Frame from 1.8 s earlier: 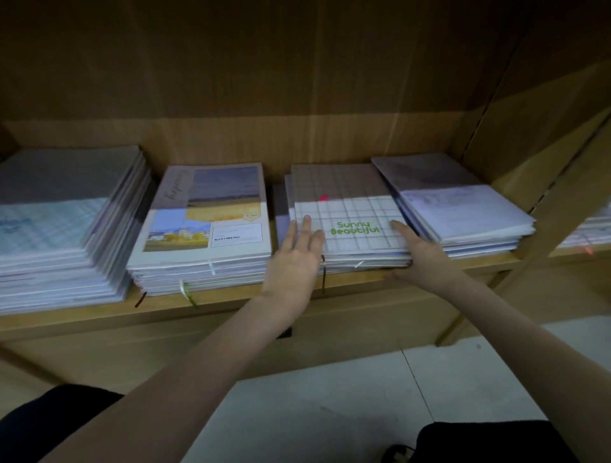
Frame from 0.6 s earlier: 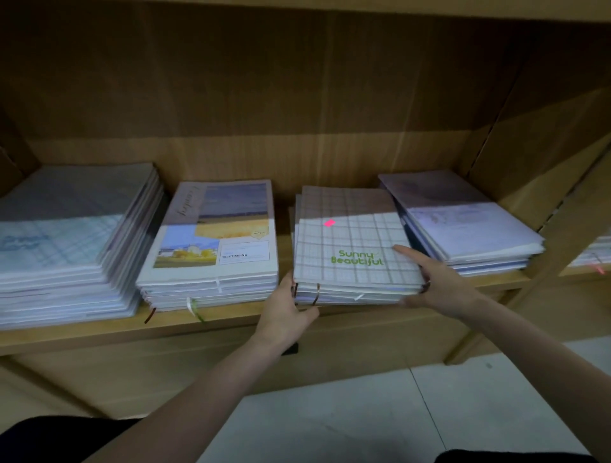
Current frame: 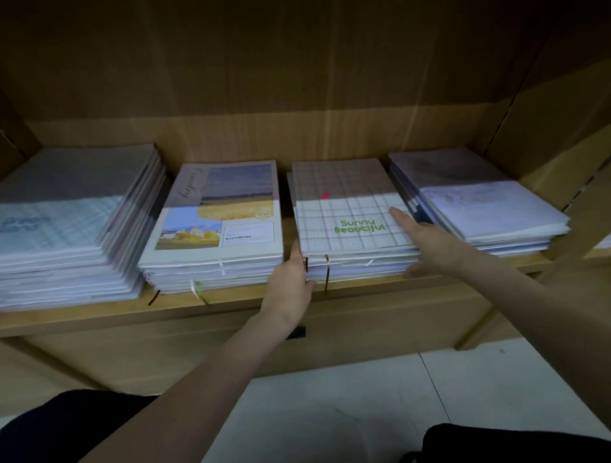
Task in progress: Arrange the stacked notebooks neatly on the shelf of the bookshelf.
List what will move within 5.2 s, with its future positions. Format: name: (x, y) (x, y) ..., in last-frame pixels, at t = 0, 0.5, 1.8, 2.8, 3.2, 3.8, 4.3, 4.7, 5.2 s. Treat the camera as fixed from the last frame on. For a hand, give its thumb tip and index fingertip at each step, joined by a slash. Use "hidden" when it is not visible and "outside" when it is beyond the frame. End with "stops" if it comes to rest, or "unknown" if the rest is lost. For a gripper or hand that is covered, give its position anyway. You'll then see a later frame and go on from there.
left hand: (313, 273)/(304, 231) (320, 264)/(310, 221) (309, 262)/(308, 236) (309, 270)/(305, 234) (300, 248)/(301, 220) (305, 264)/(301, 217) (298, 296)/(302, 252) (297, 295)/(292, 255) (300, 295)/(297, 252)
right hand: (401, 275)/(392, 202) (399, 268)/(394, 204) (397, 269)/(391, 203) (407, 247)/(406, 220) (412, 247)/(410, 221) (411, 262)/(397, 211) (397, 267)/(396, 203) stops

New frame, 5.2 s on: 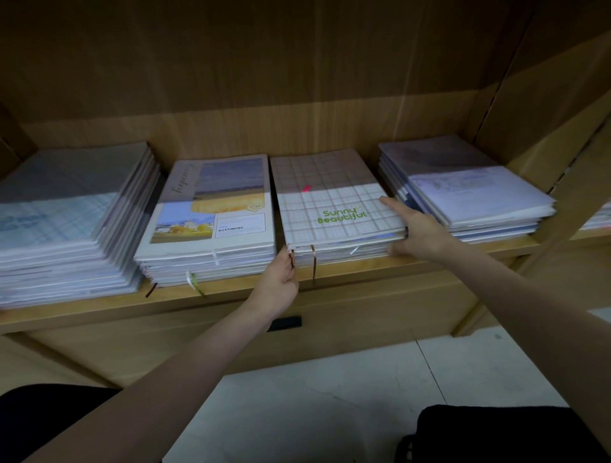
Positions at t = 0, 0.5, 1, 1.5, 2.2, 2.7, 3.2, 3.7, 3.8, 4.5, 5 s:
left hand: (293, 283)/(289, 243) (300, 271)/(293, 227) (300, 264)/(295, 216) (300, 265)/(298, 220) (288, 244)/(300, 201) (286, 250)/(295, 201) (278, 287)/(277, 248) (293, 275)/(287, 237) (294, 275)/(288, 238) (295, 272)/(287, 233) (367, 229)/(373, 191)
right hand: (387, 251)/(382, 195) (385, 254)/(391, 192) (386, 245)/(387, 198) (383, 245)/(391, 190) (389, 243)/(383, 198) (385, 243)/(377, 197) (403, 237)/(395, 209) (399, 226)/(393, 212) (399, 227)/(397, 210) (401, 230)/(393, 206) (495, 218)/(486, 195)

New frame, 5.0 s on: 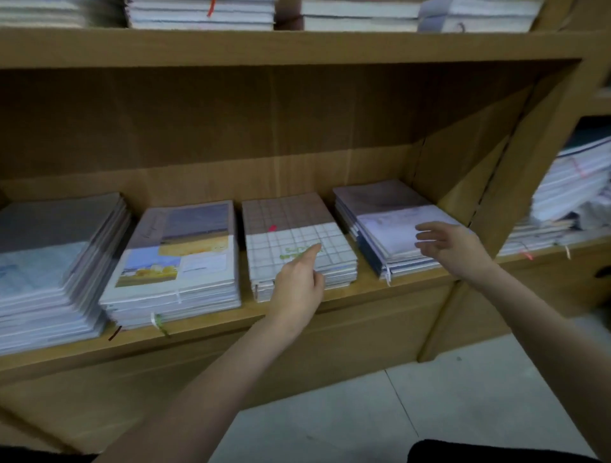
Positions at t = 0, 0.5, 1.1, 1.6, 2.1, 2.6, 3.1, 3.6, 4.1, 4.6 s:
stack of notebooks with lavender cover: (396, 222) (401, 219) (403, 217) (404, 217) (404, 217) (403, 217) (402, 218) (404, 217) stops
left hand: (315, 264)/(319, 232) (379, 268)/(367, 230) (383, 255)/(374, 236) (384, 255)/(372, 221) (391, 248)/(377, 221) (382, 276)/(371, 245) (376, 273)/(370, 242) (378, 269)/(370, 239) (383, 259)/(371, 231) (379, 263)/(374, 235)
right hand: (421, 250)/(414, 230) (418, 255)/(419, 227) (407, 261)/(402, 223) (412, 259)/(399, 215) (419, 259)/(413, 211) (435, 281)/(443, 242) (430, 275)/(433, 234) (415, 258)/(420, 222) (418, 253)/(416, 226) (411, 254)/(408, 223)

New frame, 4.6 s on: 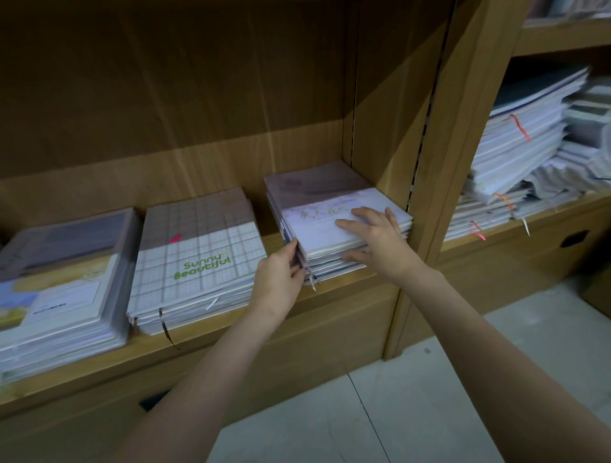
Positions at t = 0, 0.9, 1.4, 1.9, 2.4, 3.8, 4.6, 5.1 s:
left hand: (300, 269)/(295, 234) (305, 250)/(299, 217) (302, 272)/(287, 221) (313, 302)/(296, 255) (303, 267)/(293, 236) (258, 293)/(264, 234) (312, 249)/(298, 246) (311, 250)/(301, 254)
right hand: (340, 252)/(336, 214) (338, 245)/(339, 218) (346, 251)/(344, 213) (374, 272)/(369, 221) (373, 277)/(372, 223) (314, 258)/(280, 240) (377, 246)/(376, 228) (371, 237)/(371, 224)

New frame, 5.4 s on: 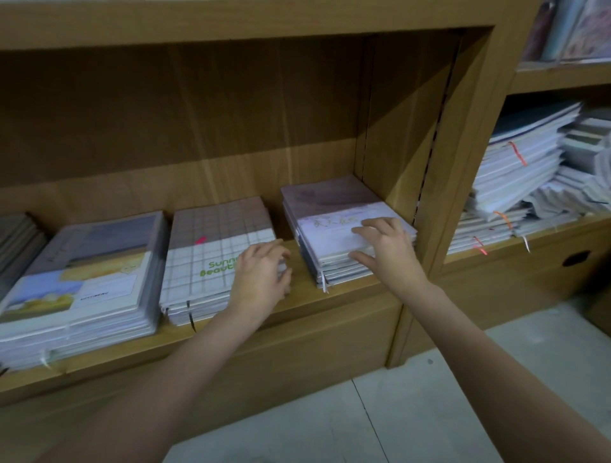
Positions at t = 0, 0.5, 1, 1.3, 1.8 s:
left hand: (289, 266)/(290, 253) (167, 304)/(173, 283) (173, 311)/(183, 296) (174, 320)/(185, 294) (183, 315)/(193, 290)
right hand: (353, 262)/(358, 237) (267, 278)/(270, 253) (267, 296)/(266, 252) (270, 295)/(269, 253) (277, 300)/(269, 251)

